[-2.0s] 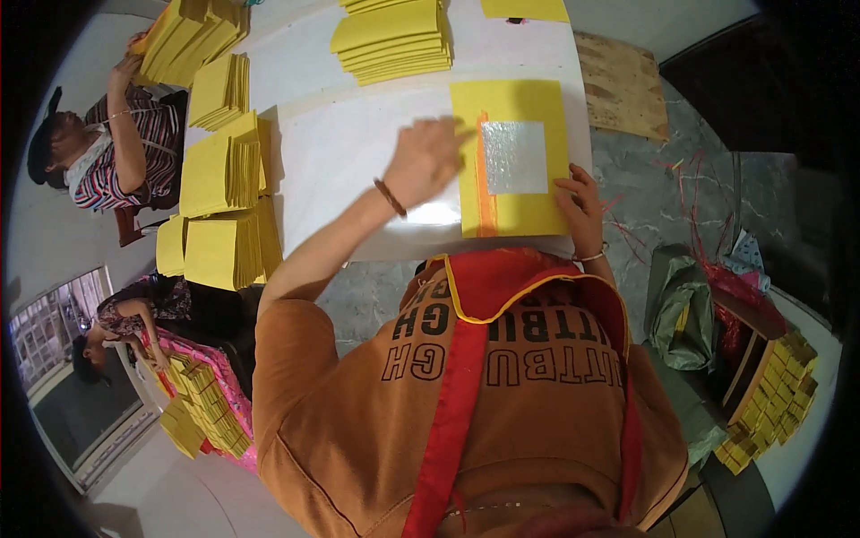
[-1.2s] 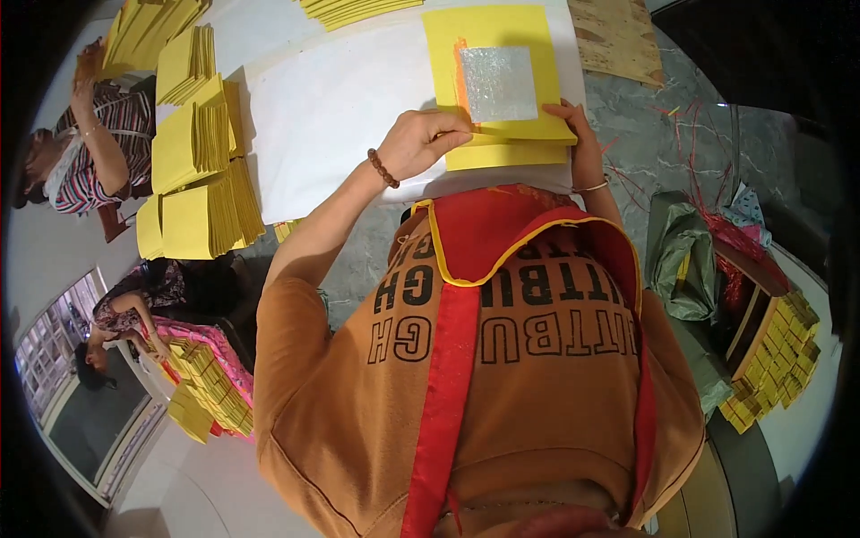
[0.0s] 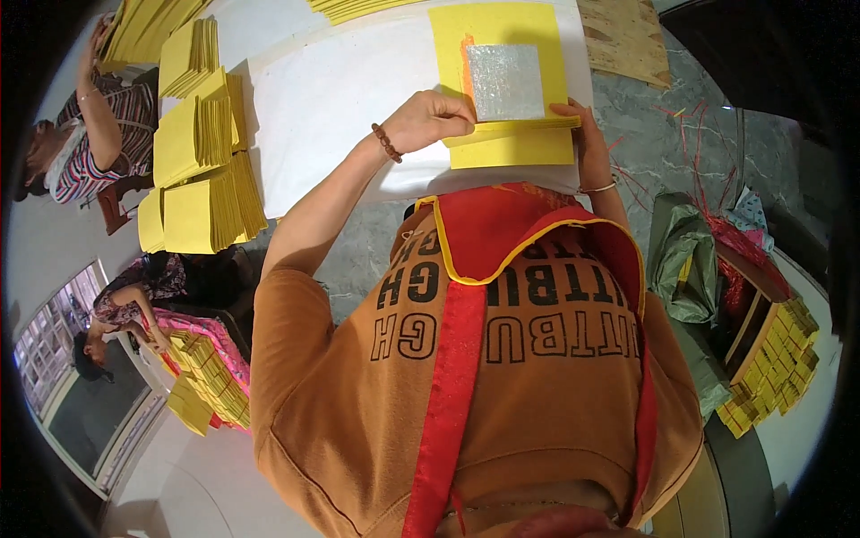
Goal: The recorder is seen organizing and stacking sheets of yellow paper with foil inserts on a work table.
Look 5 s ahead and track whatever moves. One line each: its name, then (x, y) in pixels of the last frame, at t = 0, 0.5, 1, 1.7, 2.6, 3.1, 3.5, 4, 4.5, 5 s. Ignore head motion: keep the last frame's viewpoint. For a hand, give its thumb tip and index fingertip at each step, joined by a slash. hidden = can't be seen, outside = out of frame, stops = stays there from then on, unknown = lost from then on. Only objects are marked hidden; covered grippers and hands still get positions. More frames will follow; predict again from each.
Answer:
folded bunch of yellow foil sheets: (503, 78) (502, 76) (505, 72) (506, 96) (505, 90) (503, 91) (506, 92) (511, 69) outside hidden
stack of folded yellow papers: (365, 7) (365, 7) (365, 7) (365, 7) (365, 7) (365, 7) (365, 7) (365, 7) (365, 7) outside
left hand: (469, 127)/(472, 131) (468, 124)/(469, 130) (446, 120)/(473, 99) (457, 112)/(457, 119) (483, 132)/(489, 87) (496, 169)/(509, 118) (494, 161)/(510, 116) (482, 96)/(503, 71) outside outside
right hand: (585, 109)/(552, 105) (556, 132)/(553, 107) (555, 134)/(555, 106) (548, 122)/(553, 100) (548, 110)/(555, 83) (536, 121)/(567, 82) (559, 122)/(565, 102) (593, 118)/(572, 109) (590, 61)/(587, 50) outside

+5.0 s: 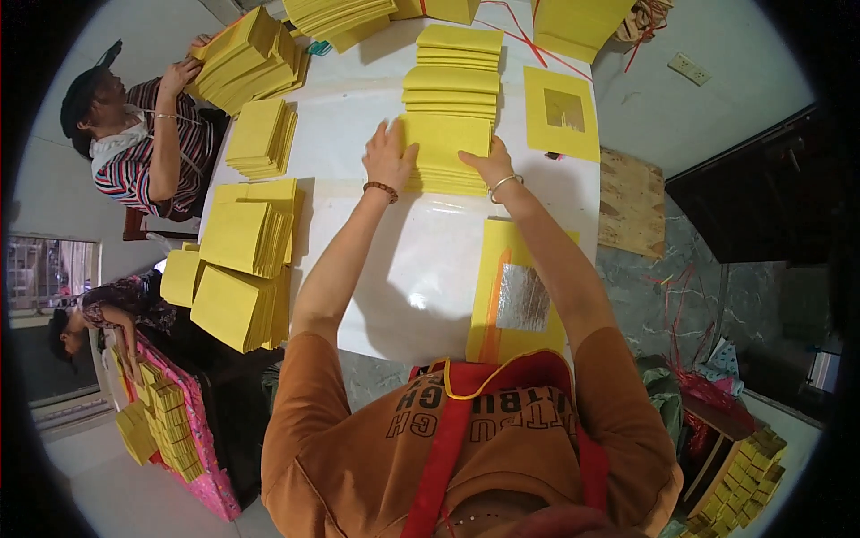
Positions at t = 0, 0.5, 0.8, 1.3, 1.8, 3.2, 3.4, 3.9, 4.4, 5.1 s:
stack of folded yellow papers: (447, 152) (438, 154) (440, 154) (442, 166) (450, 173) (462, 149) (468, 155) (466, 164) (461, 167) (456, 169)
left hand: (414, 148)/(403, 130) (414, 145)/(416, 154) (417, 147)/(406, 155) (421, 174)/(393, 154) (435, 205)/(393, 144) (384, 140)/(400, 126) (398, 153)/(406, 133) (413, 167)/(407, 140) (412, 166)/(405, 146) (417, 165)/(399, 154)
right hand: (456, 153)/(476, 135) (457, 157)/(479, 134) (458, 156)/(481, 132) (477, 172)/(501, 138) (482, 203)/(494, 136) (509, 150)/(483, 153) (514, 157)/(487, 160) (515, 166)/(490, 170) (509, 170)/(486, 176) (501, 170)/(484, 178)

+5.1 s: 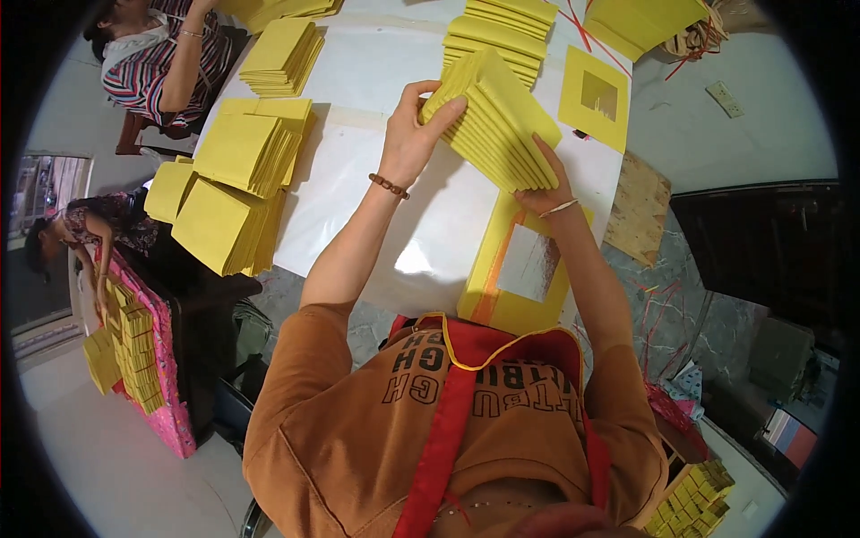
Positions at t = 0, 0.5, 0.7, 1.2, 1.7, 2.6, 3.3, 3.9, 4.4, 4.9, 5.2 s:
stack of folded yellow papers: (494, 121) (488, 116) (480, 107) (476, 106) (483, 88) (480, 73) (489, 75) (472, 73) stops
left hand: (462, 103)/(441, 91) (437, 105)/(434, 106) (434, 97)/(438, 102) (448, 94)/(430, 98) (456, 77)/(436, 80) (454, 62)/(435, 67) (460, 63)/(445, 66) (443, 62)/(429, 62) stops
right hand: (536, 136)/(517, 138) (521, 115)/(506, 118) (511, 98)/(495, 108) (507, 93)/(494, 106) (510, 80)/(502, 89) (525, 48)/(518, 70) outside/(536, 0) outside (518, 15)/(519, 21) (504, 25)/(516, 21) (507, 30)/(527, 26)

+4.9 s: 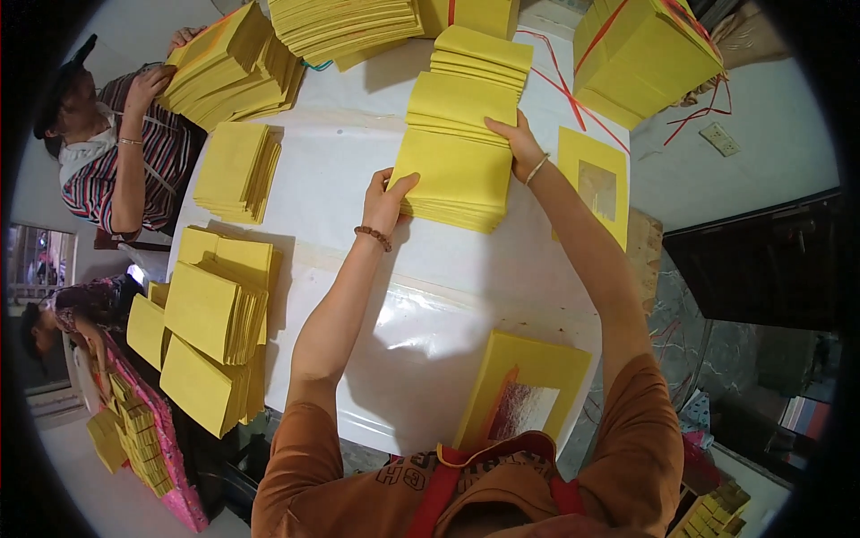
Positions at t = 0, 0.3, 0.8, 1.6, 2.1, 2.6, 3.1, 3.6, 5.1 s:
left hand: (417, 174)/(403, 175) (416, 177)/(401, 177) (401, 160)/(398, 171) (473, 230)/(484, 197) (471, 228)/(483, 198) unknown
right hand: (485, 118)/(498, 103) (489, 119)/(511, 106) (496, 111)/(524, 88) (479, 157)/(475, 130) (477, 153)/(475, 129) (465, 72)/(471, 48) (455, 104)/(466, 76) (449, 128)/(466, 75) (611, 209)/(630, 201)

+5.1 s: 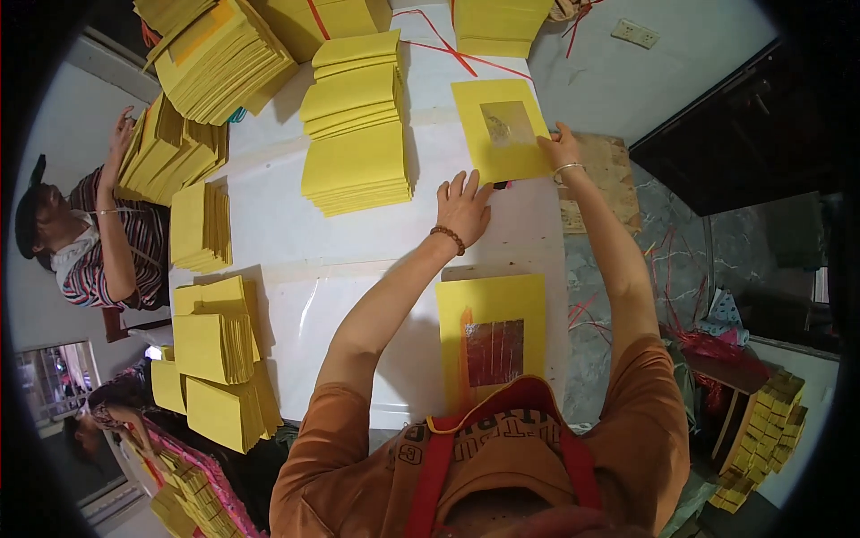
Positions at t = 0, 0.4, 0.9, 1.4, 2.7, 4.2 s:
yellow sheet with silver foil square: (504, 126) (510, 116) (516, 116) (519, 120) (383, 373) (363, 386)
stack of orange-striped yellow foil sheets: (493, 348) (493, 348) (493, 348) (493, 348) (493, 348) (485, 321)
left hand: (484, 211)/(487, 185) (486, 205)/(480, 170) (477, 194)/(469, 168) (472, 208)/(463, 190) (361, 400)/(351, 382) (456, 349)/(431, 313)
right hand: (536, 136)/(555, 122) (537, 132)/(535, 126) (547, 139)/(543, 131) (553, 143)/(550, 133) (568, 288)/(562, 272) (524, 330)/(524, 306)

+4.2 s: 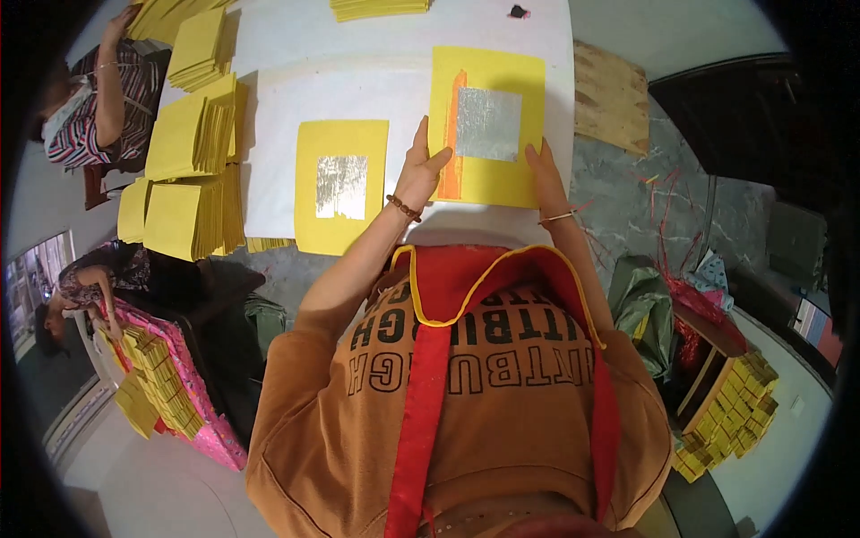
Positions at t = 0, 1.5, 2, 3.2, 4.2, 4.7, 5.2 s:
folded bunch of yellow foil sheets: hidden hidden (490, 130) (490, 131) (491, 128) (492, 133) (498, 155)
left hand: (451, 152)/(428, 123) (431, 144)/(418, 122) (445, 205)/(456, 174) (442, 182)/(440, 180) (442, 186)/(455, 162) (418, 156)/(460, 139) (449, 163)/(446, 157)
right hand: (526, 149)/(526, 135) (539, 162)/(549, 132) (514, 203)/(512, 179) (516, 206)/(519, 175) (528, 188)/(525, 173) (531, 172)/(534, 148) (527, 192)/(525, 178)

